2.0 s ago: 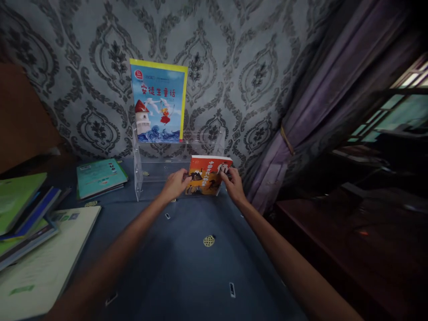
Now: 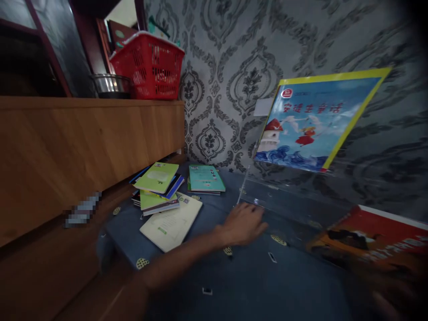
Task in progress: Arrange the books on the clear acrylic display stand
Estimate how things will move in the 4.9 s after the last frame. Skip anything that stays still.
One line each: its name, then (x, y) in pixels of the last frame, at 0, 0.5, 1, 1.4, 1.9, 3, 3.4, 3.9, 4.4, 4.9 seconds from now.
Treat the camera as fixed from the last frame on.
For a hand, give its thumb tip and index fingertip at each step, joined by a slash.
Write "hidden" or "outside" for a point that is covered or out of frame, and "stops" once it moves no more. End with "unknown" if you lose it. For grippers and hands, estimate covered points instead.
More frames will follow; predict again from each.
green book with boy playing guitar on cover: (157, 177) (161, 176) (160, 176) (160, 174) (177, 208) (216, 247) (236, 235) (239, 290) (236, 294) (235, 295)
left hand: (267, 225)/(262, 218) (165, 185)/(159, 178) (156, 191)/(158, 182) (150, 189)/(152, 188) (168, 231)/(173, 226) (202, 222)/(202, 212) (216, 249)/(224, 241) (205, 260)/(227, 264) (223, 255)/(232, 244) (223, 256)/(243, 243)

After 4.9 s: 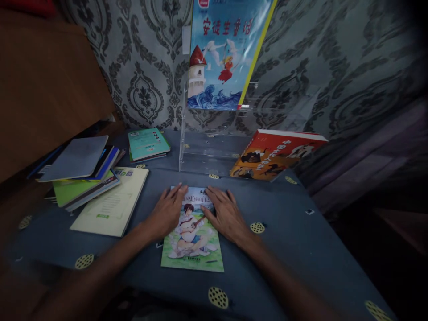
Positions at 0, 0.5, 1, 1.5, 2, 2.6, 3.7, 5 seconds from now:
green book with boy playing guitar on cover: (193, 226) (194, 226) (194, 226) (193, 227) (193, 226) (192, 227) (191, 225) (196, 218)
left hand: (174, 208)/(189, 190) (166, 202)/(176, 186) (168, 205)/(186, 185) (188, 208)/(209, 186) (197, 224)/(223, 207) (188, 276)/(230, 262) (168, 219)/(170, 199) (169, 218)/(175, 212)
right hand: (203, 206)/(203, 191) (206, 201)/(204, 188) (212, 198)/(205, 187) (218, 197)/(209, 181) (218, 197)/(210, 181) (215, 197)/(209, 184) (203, 228)/(204, 209) (219, 221)/(210, 214)

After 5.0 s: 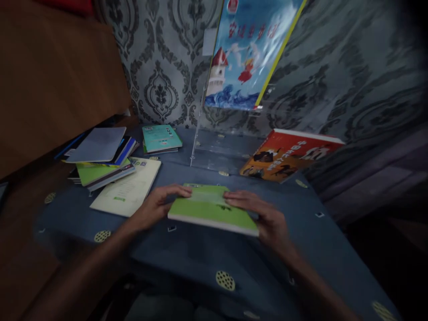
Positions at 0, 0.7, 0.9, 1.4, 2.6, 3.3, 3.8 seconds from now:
green book with boy playing guitar on cover: (211, 207) (199, 228) (199, 229) (199, 229) (206, 168) (218, 171) (309, 148)
left hand: (186, 204)/(191, 199) (174, 226)/(187, 228) (174, 226)/(186, 227) (173, 227)/(186, 227) (185, 172)/(189, 171) (196, 179)/(195, 183) (266, 153)/(256, 159)
right hand: (232, 211)/(223, 205) (197, 201)/(198, 183) (212, 209)/(209, 190) (206, 317)/(192, 263) (220, 183)/(212, 179) (234, 184)/(227, 181) (314, 162)/(304, 160)

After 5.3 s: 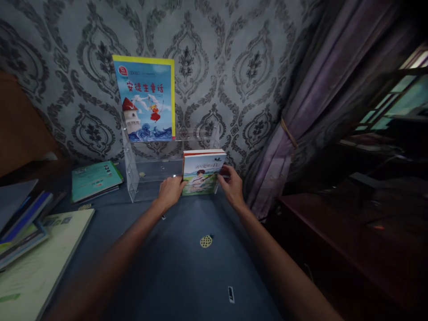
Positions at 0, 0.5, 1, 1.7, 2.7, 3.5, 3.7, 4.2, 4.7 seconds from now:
green book with boy playing guitar on cover: (202, 174) (202, 174) (202, 173) (202, 174) (195, 170) (196, 172) (196, 172) (196, 172) (186, 174)
left hand: (185, 182)/(182, 186) (184, 182)/(185, 180) (184, 182)/(184, 181) (183, 185)/(184, 180) (182, 183)/(182, 181) (183, 183)/(182, 182) (183, 182)/(183, 182) (184, 182)/(183, 182) (174, 190)/(176, 187)
right hand: (218, 175)/(218, 167) (218, 174)/(216, 168) (218, 175)/(216, 168) (219, 177)/(216, 172) (213, 183)/(214, 183) (213, 189)/(207, 183) (210, 189)/(205, 184) (210, 188)/(204, 184) (206, 192)/(199, 185)

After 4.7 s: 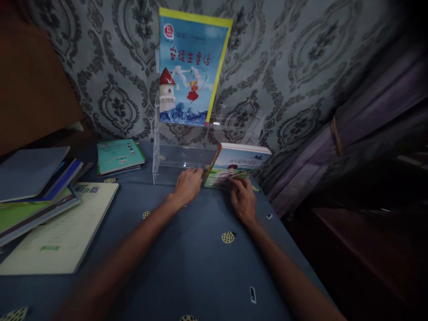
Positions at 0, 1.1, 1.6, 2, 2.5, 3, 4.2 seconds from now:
thin gray-blue notebook: (28, 172) (14, 173) (13, 183) (17, 186) (36, 224) (122, 239) (157, 246)
left hand: (199, 179)/(201, 177) (34, 174)/(21, 173) (38, 187)/(21, 179) (8, 187)/outside (18, 214)/(20, 217) (113, 225)/(115, 216) (153, 226)/(165, 217)

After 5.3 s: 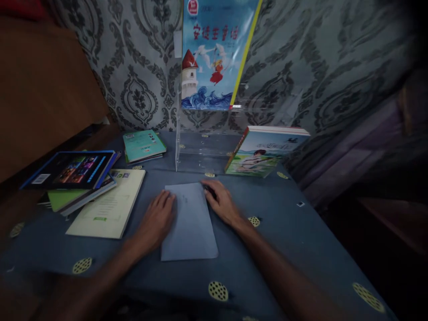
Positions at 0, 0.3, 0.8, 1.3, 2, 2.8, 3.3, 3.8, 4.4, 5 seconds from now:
left hand: (174, 211)/(177, 198) (174, 204)/(173, 191) (169, 195)/(166, 180) (181, 192)/(183, 185) (167, 235)/(184, 233) (176, 242)/(186, 233) (195, 247)/(223, 244) (167, 228)/(180, 216) (162, 229)/(177, 219) (162, 232)/(179, 224)
right hand: (205, 192)/(197, 183) (195, 199)/(191, 189) (196, 200)/(191, 189) (204, 187)/(202, 174) (225, 254)/(212, 255) (193, 197)/(190, 184) (199, 196)/(195, 184) (210, 210)/(199, 200) (207, 274)/(202, 231) (210, 276)/(201, 234)

